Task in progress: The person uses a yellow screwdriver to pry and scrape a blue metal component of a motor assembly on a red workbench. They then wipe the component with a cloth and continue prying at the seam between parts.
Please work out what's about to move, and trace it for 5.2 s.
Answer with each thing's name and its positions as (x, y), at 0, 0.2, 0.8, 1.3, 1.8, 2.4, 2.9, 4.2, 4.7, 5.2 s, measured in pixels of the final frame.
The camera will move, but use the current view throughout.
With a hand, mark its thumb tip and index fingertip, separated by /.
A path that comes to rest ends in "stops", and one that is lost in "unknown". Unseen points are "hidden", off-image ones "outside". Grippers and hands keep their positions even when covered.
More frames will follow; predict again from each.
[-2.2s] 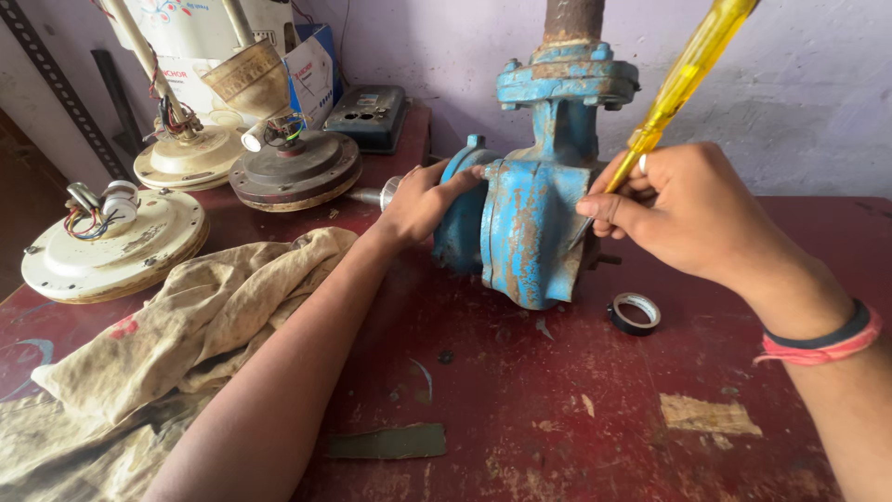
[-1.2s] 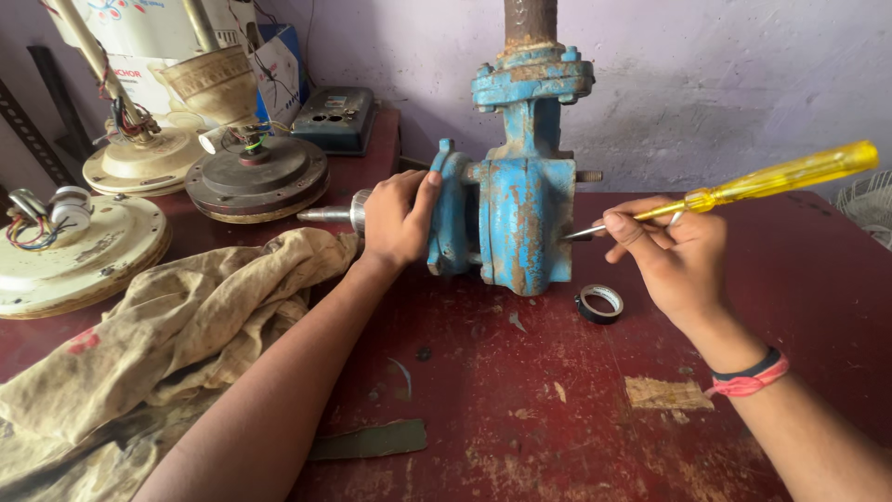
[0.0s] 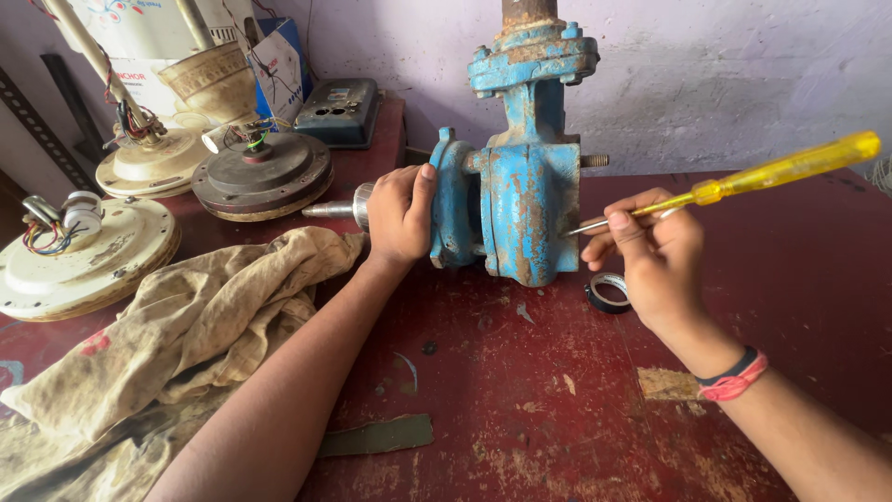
yellow screwdriver: (714, 191) (736, 183) (707, 182) (727, 183) (713, 191) (706, 197) (734, 225) outside (779, 86) (712, 108)
blue pump and motor assembly: (521, 192) (522, 194) (520, 195) (523, 194) (523, 194) (525, 191) (511, 207) (564, 105) (521, 53) (509, 99)
left hand: (427, 165)/(425, 202) (425, 167)/(424, 202) (423, 167)/(419, 204) (423, 166)/(419, 203) (421, 165)/(416, 206) (429, 178)/(440, 182) (404, 207)/(415, 199) (400, 157)/(406, 108) (409, 99)/(408, 65) (401, 136)/(406, 110)
right hand: (624, 207)/(622, 211) (646, 191)/(638, 201) (620, 210)/(614, 214) (624, 202)/(616, 209) (619, 207)/(614, 211) (624, 207)/(619, 214) (623, 241)/(614, 249) (756, 260)/(739, 246) (656, 111)/(641, 134) (604, 144)/(601, 158)

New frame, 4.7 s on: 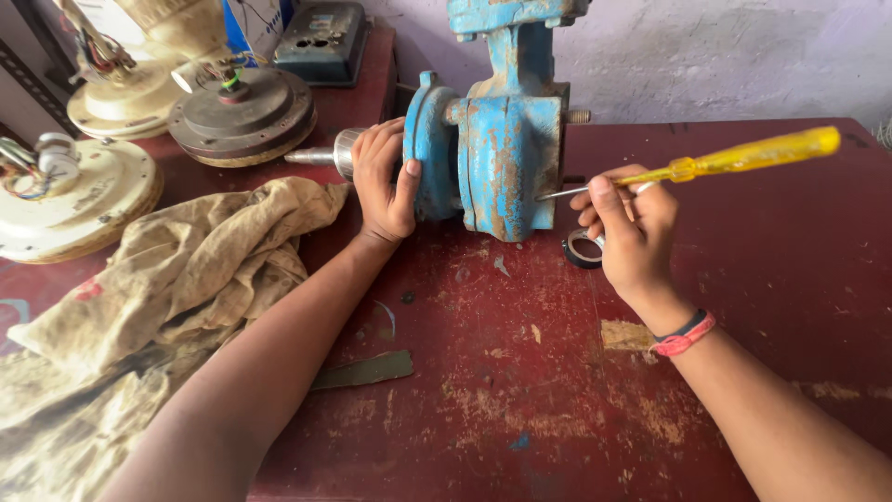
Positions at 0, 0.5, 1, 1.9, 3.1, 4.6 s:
yellow screwdriver: (686, 169) (648, 172) (628, 159) (658, 172) (636, 193) (443, 89)
blue pump and motor assembly: (502, 146) (495, 169) (502, 186) (503, 179) stops
left hand: (421, 165)/(419, 131) (413, 187)/(416, 158) (423, 199)/(428, 183) (424, 188)/(428, 177) (422, 108)/(429, 107) (488, 132)/(471, 118)
right hand: (603, 179)/(595, 191) (569, 193)/(568, 202) (567, 186)/(567, 196) (583, 192)/(578, 201) (568, 208)/(557, 219) (502, 234)/(510, 249)

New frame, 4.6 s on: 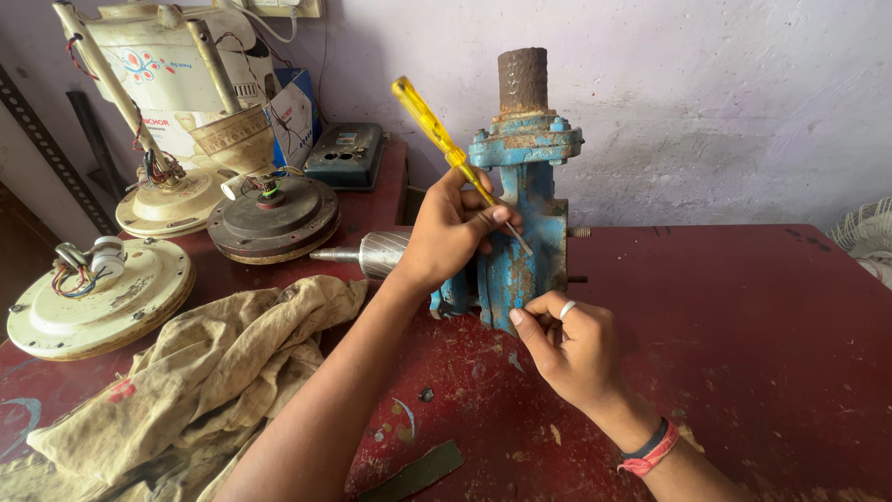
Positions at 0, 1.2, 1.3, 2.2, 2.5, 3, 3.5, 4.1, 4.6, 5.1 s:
yellow screwdriver: (457, 159) (606, 219) (620, 254) (684, 238) (659, 246) (652, 250) (660, 250) (678, 292) (682, 292) (684, 303)
left hand: (502, 202)/(485, 186) (602, 271)/(586, 254) (598, 267)/(584, 244) (453, 182)/(459, 198) (451, 181)/(459, 197) (454, 184)/(460, 198) (464, 193)/(460, 201) (466, 198)/(468, 195) stops
right hand: (517, 309)/(526, 324) (570, 279)/(569, 270) (582, 272)/(580, 274) (585, 267)/(588, 272) (583, 267)/(583, 281) (578, 272)/(577, 282) (575, 273)/(576, 285) (582, 291)/(577, 288) (578, 289)/(577, 297) (581, 288)/(582, 300)

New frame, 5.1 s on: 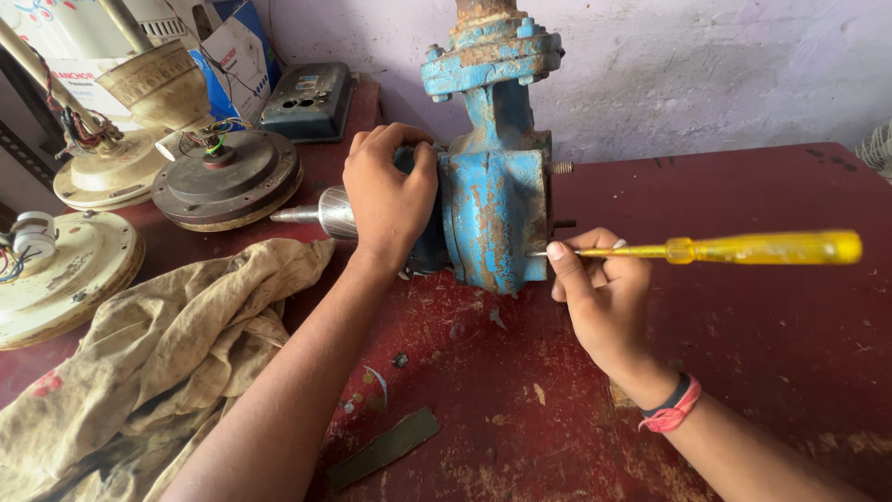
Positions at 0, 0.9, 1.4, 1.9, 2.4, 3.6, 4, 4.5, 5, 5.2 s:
yellow screwdriver: (683, 251) (699, 228) (703, 238) (689, 244) (658, 321) (667, 316) (647, 335) (651, 326) (655, 321) (664, 310)
right hand: (563, 241)/(565, 255) (574, 239)/(580, 255) (571, 241)/(573, 248) (562, 239)/(561, 240) (545, 260)/(549, 257) (550, 255)/(552, 256) (545, 259)/(548, 265) (547, 254)/(545, 252) (549, 251)/(549, 246) (548, 250)/(548, 244)

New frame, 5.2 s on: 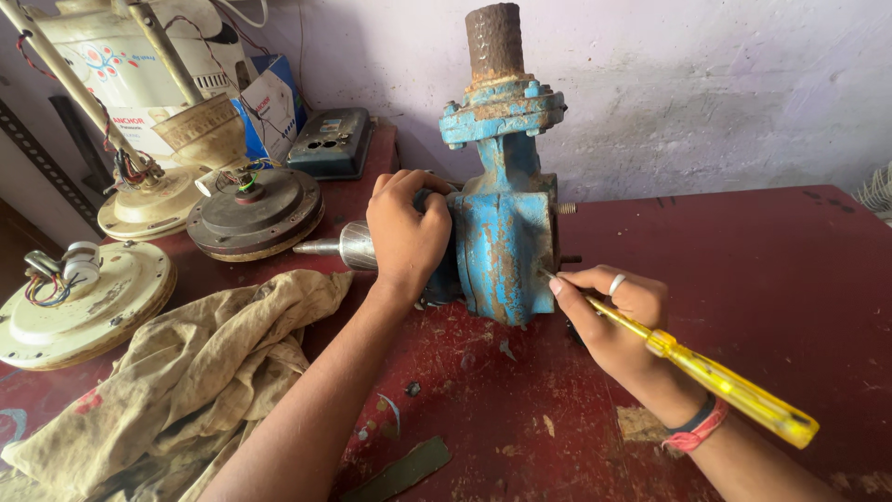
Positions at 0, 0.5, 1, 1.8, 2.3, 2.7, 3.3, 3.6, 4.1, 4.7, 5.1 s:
yellow screwdriver: (665, 344) (659, 350) (645, 366) (636, 370) (671, 309) (620, 341) (525, 198) (523, 193) (608, 263) (696, 285) (692, 277)
left hand: (429, 198)/(445, 193) (429, 197)/(443, 194) (428, 198)/(444, 195) (426, 198)/(442, 194) (569, 332)/(599, 257) (593, 377)/(609, 343) (539, 227)/(537, 198) (541, 228)/(531, 194) (594, 299)/(604, 271) (493, 200)/(482, 192) (494, 202)/(483, 195)
right hand: (553, 285)/(553, 279) (553, 285)/(551, 281) (546, 290)/(549, 304) (541, 292)/(548, 307) (579, 304)/(572, 313) (536, 356)/(557, 363) (587, 289)/(576, 295) (586, 285)/(577, 292) (559, 293)/(562, 287) (588, 281)/(589, 280) (594, 277)/(599, 282)

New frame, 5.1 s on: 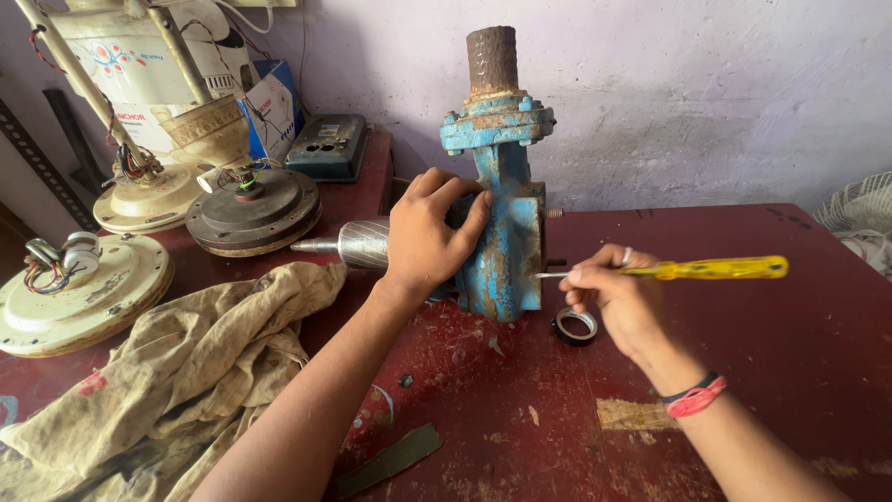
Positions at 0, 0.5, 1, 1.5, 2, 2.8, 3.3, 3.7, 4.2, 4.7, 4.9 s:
yellow screwdriver: (666, 271) (664, 272) (663, 288) (649, 315) (657, 303) (658, 285) (652, 292) (665, 277) (668, 275) (661, 286) (649, 306)
right hand: (578, 271)/(582, 276) (566, 274)/(563, 280) (563, 274)/(558, 276) (554, 281)/(552, 274) (559, 280)/(555, 283) (558, 279)/(557, 286) (556, 276)/(555, 287) (565, 268)/(563, 280) (563, 271)/(562, 283) (558, 273)/(554, 286) (555, 273)/(556, 291)

